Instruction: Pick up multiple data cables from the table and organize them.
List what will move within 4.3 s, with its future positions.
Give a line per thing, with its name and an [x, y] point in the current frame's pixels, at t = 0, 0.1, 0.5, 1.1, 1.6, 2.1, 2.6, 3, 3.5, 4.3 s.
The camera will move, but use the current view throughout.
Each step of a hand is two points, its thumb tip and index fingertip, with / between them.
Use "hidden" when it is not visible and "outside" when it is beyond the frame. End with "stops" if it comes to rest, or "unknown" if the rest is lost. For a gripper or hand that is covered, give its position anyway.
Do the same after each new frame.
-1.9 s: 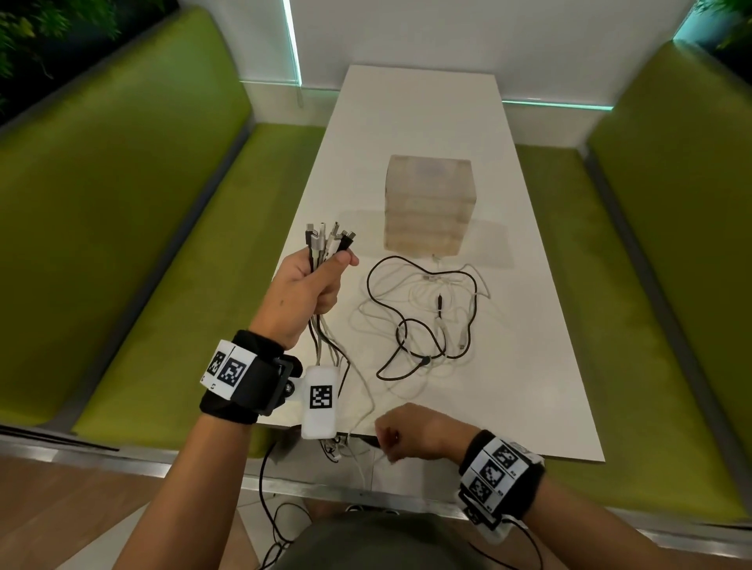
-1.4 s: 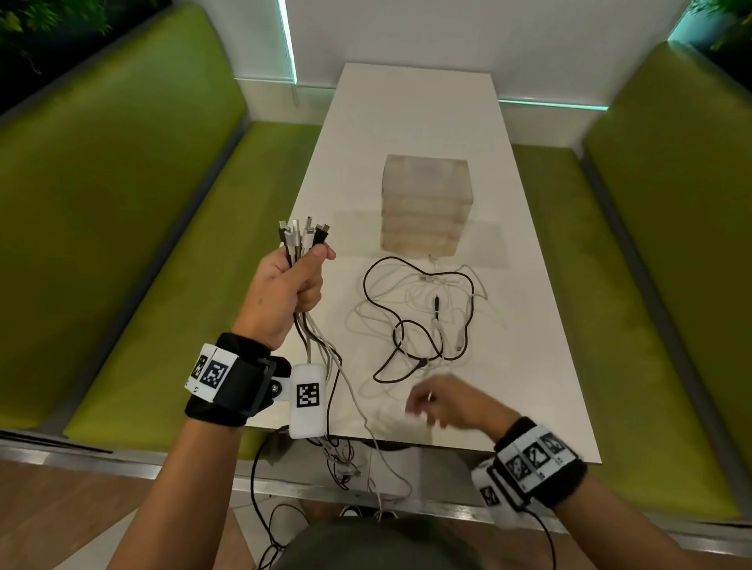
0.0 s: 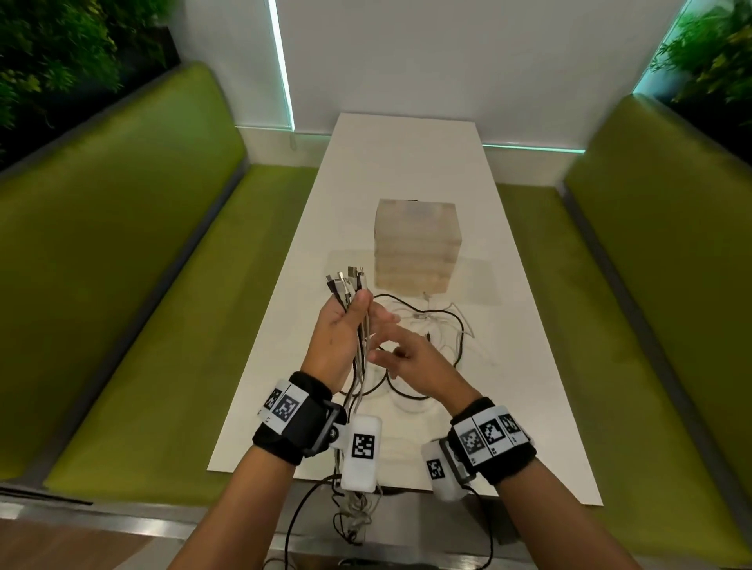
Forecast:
bundle of black and white data cables: [358, 364] [355, 364] [315, 351] [343, 379] [299, 355] [342, 378] [323, 362] [287, 349] [345, 376] [331, 404]
black data cable: [423, 341] [423, 341] [423, 341] [402, 365] [401, 375] [396, 368] [389, 368] [403, 361] [401, 359] [408, 418]
white data cable: [405, 341] [405, 335] [372, 337] [387, 341] [354, 300] [383, 326] [353, 288] [304, 280] [370, 335] [381, 387]
left hand: [362, 290]/[381, 310] [357, 288]/[370, 307] [299, 260]/[321, 269] [376, 301]/[366, 324] [305, 265]/[300, 280] [385, 305]/[378, 322] [334, 279]/[331, 295] [266, 265]/[268, 282] [377, 301]/[371, 320] [386, 339]/[366, 358]
right hand: [368, 354]/[373, 351] [362, 355]/[363, 356] [372, 340]/[371, 354] [369, 307]/[372, 321] [399, 334]/[401, 343] [380, 316]/[386, 327] [387, 326]/[393, 338] [420, 331]/[416, 331] [379, 325]/[370, 327] [394, 353]/[392, 343]

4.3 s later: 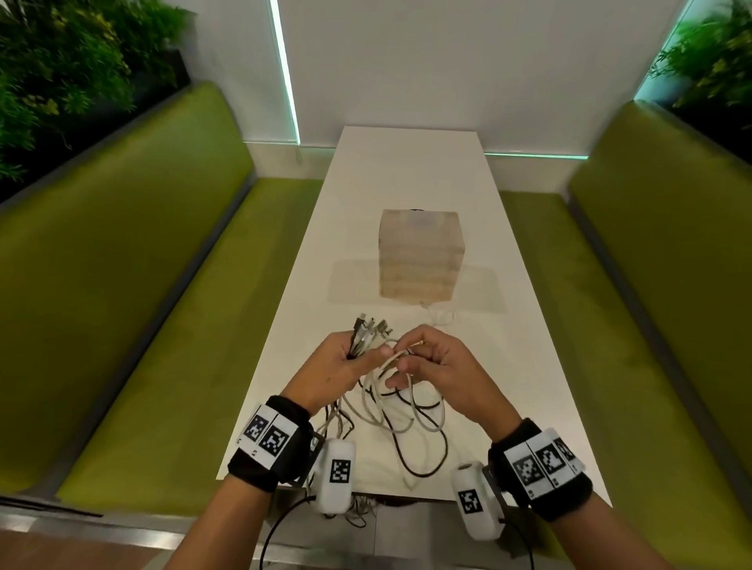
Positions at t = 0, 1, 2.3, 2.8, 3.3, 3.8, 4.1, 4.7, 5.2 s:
bundle of black and white data cables: [337, 411] [315, 383] [347, 376] [379, 378] [334, 348] [294, 354] [308, 352] [322, 360] [350, 403]
black data cable: [414, 425] [415, 399] stops
white data cable: [385, 394] [359, 471] hidden hidden hidden hidden hidden hidden hidden
thin white data cable: [437, 315] [437, 315] [443, 313] [414, 308] [383, 325] [377, 327] [374, 361] [354, 435] [366, 444]
left hand: [391, 346]/[371, 366] [328, 301]/[325, 310] [362, 303]/[371, 318] [402, 301]/[408, 316] [311, 280]/[323, 286] [243, 270]/[258, 279] [267, 266]/[286, 273] [296, 271]/[316, 277] [352, 316]/[365, 329]
right hand: [399, 360]/[396, 351] [406, 512]/[395, 466] [452, 308]/[449, 310] [408, 320]/[414, 305] [437, 368]/[424, 374] [480, 337]/[473, 340] [432, 412]/[431, 409] [396, 497]/[392, 479] [374, 468]/[366, 473]

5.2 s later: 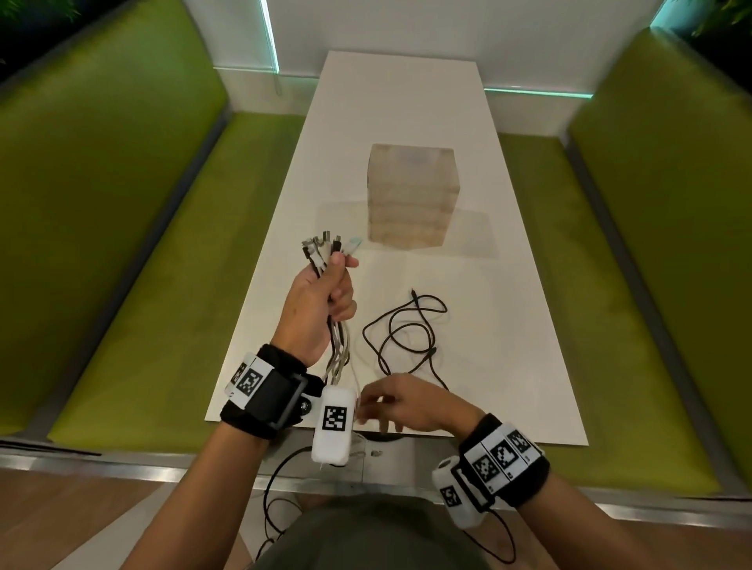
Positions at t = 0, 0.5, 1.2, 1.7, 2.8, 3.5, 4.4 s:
bundle of black and white data cables: [337, 344] [327, 368] [336, 365] [340, 368] [361, 370] [367, 342] [300, 330]
black data cable: [407, 336] [407, 336] [415, 333] [414, 331] [420, 313] [454, 346] [411, 310]
thin white data cable: [354, 382] [344, 400] [362, 395] [364, 397] [385, 396] [393, 378] [347, 361]
left hand: [338, 254]/[353, 269] [334, 291]/[340, 304] [345, 293]/[354, 305] [351, 292]/[359, 306] [403, 310]/[395, 311] [366, 260]/[387, 273] [269, 225]/[300, 247]
right hand: [362, 407]/[354, 412] [450, 335]/[441, 334] [435, 337]/[439, 327] [434, 341]/[431, 342] [428, 316]/[431, 290] [386, 298]/[391, 302] [441, 300]/[430, 318]

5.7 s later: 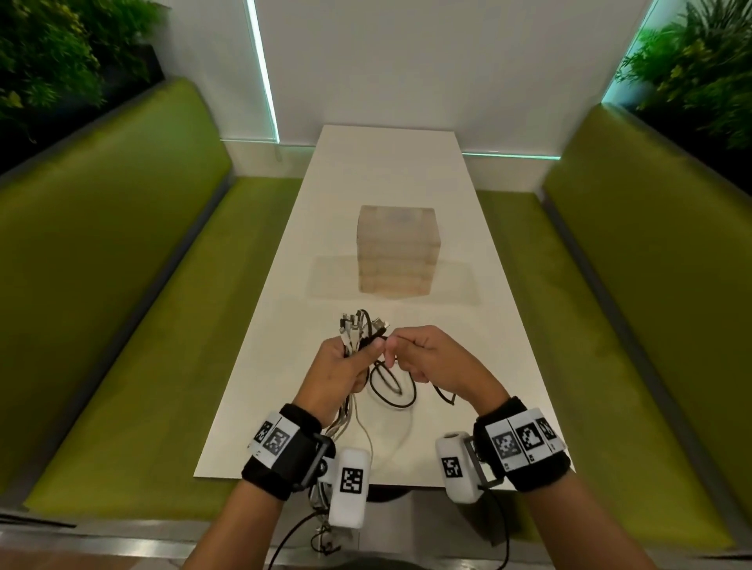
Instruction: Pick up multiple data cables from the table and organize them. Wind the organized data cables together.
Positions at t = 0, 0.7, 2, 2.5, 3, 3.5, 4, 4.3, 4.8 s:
bundle of black and white data cables: [345, 405] [347, 404] [344, 402] [306, 415] [348, 460] [308, 432] [332, 455] stops
black data cable: [392, 376] [387, 372] [373, 363] [343, 380] [375, 451] [359, 468] [366, 456] [362, 459] [428, 434]
left hand: [380, 341]/[379, 357] [376, 337]/[372, 355] [358, 331]/[352, 354] [335, 347]/[317, 364] [382, 454]/[360, 463] [338, 357]/[341, 376] [382, 406]/[380, 428] [376, 402]/[374, 422] [366, 375]/[363, 395]
right hand: [386, 338]/[388, 365] [387, 348]/[380, 370] [370, 380]/[379, 364] [401, 462]/[388, 448] [392, 452]/[374, 437] [395, 510]/[394, 507] [390, 413]/[379, 358] [387, 422]/[377, 381] [399, 418]/[384, 411]

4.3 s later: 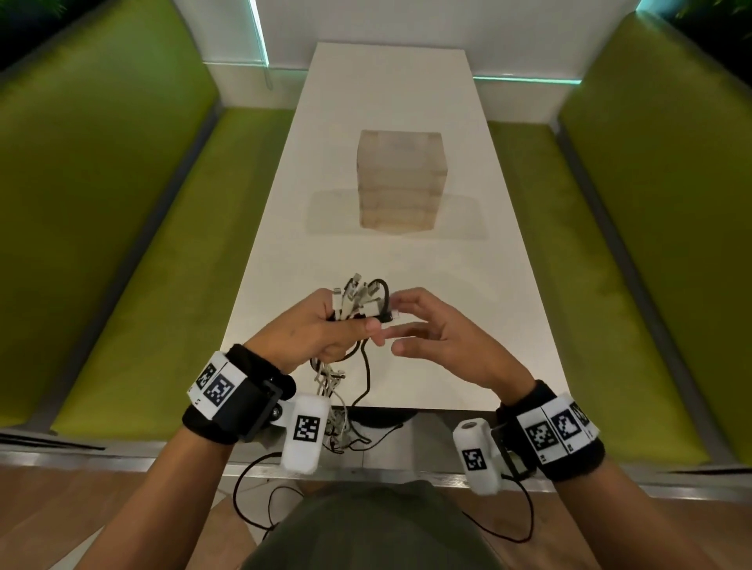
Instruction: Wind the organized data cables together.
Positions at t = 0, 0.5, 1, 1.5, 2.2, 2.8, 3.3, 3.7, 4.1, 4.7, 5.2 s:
bundle of black and white data cables: [329, 370] [335, 369] [335, 326] [382, 306] [406, 286] [361, 311] [403, 249] [397, 243] [394, 239] [367, 258] [377, 286]
black data cable: [367, 376] [433, 353] [412, 344] [397, 337] hidden hidden hidden hidden hidden hidden hidden
left hand: [380, 323]/[378, 342] [370, 295]/[367, 316] [335, 203]/[345, 237] [328, 188]/[389, 164] [404, 203]/[424, 209] [409, 252]/[394, 286] [411, 259]/[416, 277] [431, 235]/[414, 185] [411, 237]/[410, 259] [346, 203]/[362, 200] [389, 203]/[392, 232]
right hand: [391, 344]/[380, 305] [403, 341]/[388, 334] [464, 311]/[422, 272] [378, 240]/[377, 220] [414, 195]/[401, 198] [412, 271]/[406, 250] [492, 166]/[460, 174] [445, 176]/[439, 179] [456, 176]/[451, 185] [352, 289]/[368, 308] [361, 299]/[365, 327]

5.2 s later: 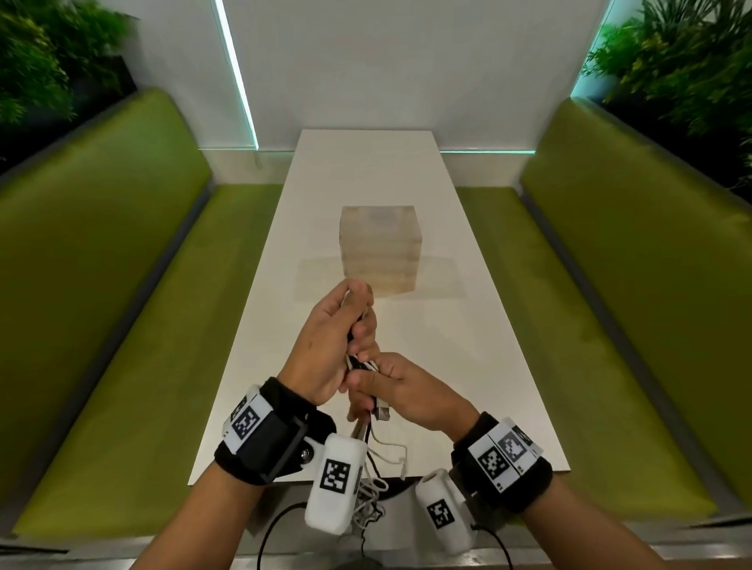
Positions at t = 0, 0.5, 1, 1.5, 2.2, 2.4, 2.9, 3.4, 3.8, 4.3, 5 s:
bundle of black and white data cables: [358, 358] [359, 361] [398, 318] [431, 282] [381, 362] [380, 400] [390, 394] [401, 398] [402, 399] [403, 318] [364, 328]
left hand: [365, 283]/[369, 308] [339, 262]/[366, 318] [373, 325]/[389, 297] [393, 336]/[393, 387] [326, 294]/[396, 403] [376, 309]/[415, 429] [418, 412]/[391, 428] [418, 418]/[398, 429] [414, 411]/[392, 427] [399, 356]/[398, 379] [333, 280]/[342, 277]
right hand: [344, 371]/[349, 399] [348, 373]/[356, 409] [381, 319]/[371, 336] [421, 257]/[404, 276] [424, 375]/[402, 378] [421, 358]/[401, 374] [398, 396]/[403, 383] [410, 416]/[425, 417] [404, 422]/[414, 418] [418, 319]/[439, 312] [338, 354]/[361, 339]

